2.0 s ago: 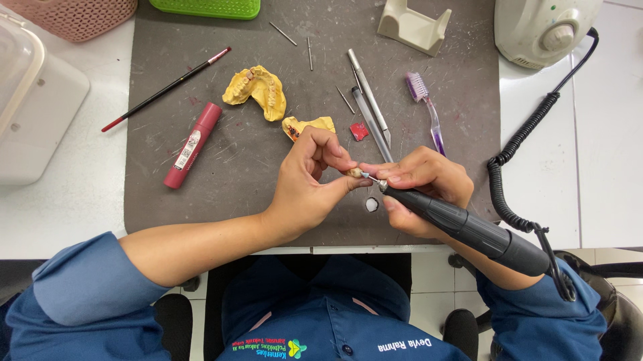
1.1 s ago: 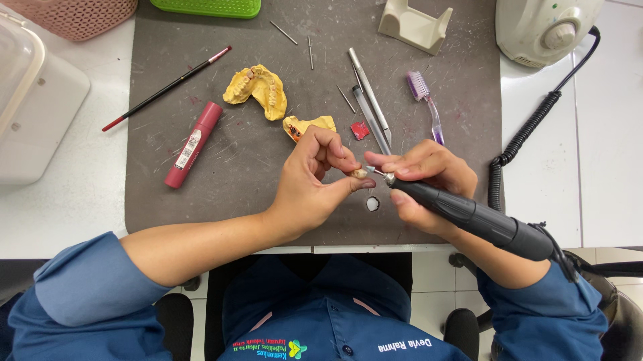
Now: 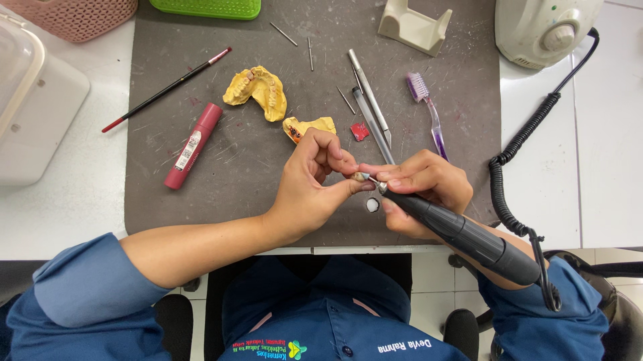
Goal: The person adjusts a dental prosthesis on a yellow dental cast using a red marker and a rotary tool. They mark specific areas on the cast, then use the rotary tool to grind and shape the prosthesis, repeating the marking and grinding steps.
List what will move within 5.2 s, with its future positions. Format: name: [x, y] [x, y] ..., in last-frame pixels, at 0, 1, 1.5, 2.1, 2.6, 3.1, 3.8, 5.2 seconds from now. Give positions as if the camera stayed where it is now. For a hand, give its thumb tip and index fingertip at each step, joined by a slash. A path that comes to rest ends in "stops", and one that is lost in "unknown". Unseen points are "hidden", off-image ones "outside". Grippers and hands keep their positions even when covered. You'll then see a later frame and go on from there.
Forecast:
left hand: [363, 182]/[338, 157] [361, 179]/[337, 157] [359, 176]/[340, 155] [356, 174]/[350, 144] [354, 171]/[351, 139] [354, 172]/[351, 138] [361, 177]/[352, 145] [361, 178]/[345, 146]

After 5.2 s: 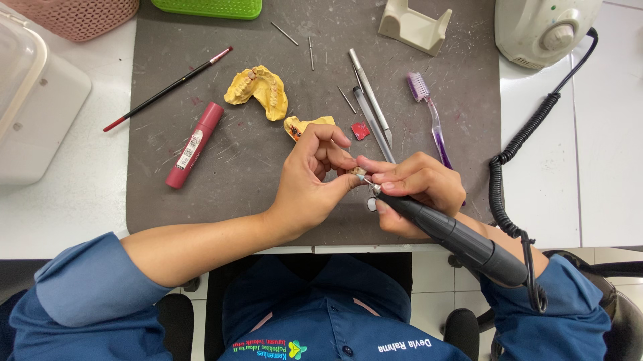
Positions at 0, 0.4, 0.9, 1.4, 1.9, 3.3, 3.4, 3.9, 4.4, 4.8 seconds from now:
black rotary handpiece: [451, 235] [454, 231] [456, 234] [456, 233] [453, 235] [446, 236] [448, 233] [456, 221] [458, 229] [457, 229]
left hand: [362, 177]/[346, 146] [364, 178]/[347, 145] [363, 179]/[348, 147] [361, 178]/[349, 145] [363, 181]/[349, 146] [363, 175]/[348, 124] stops

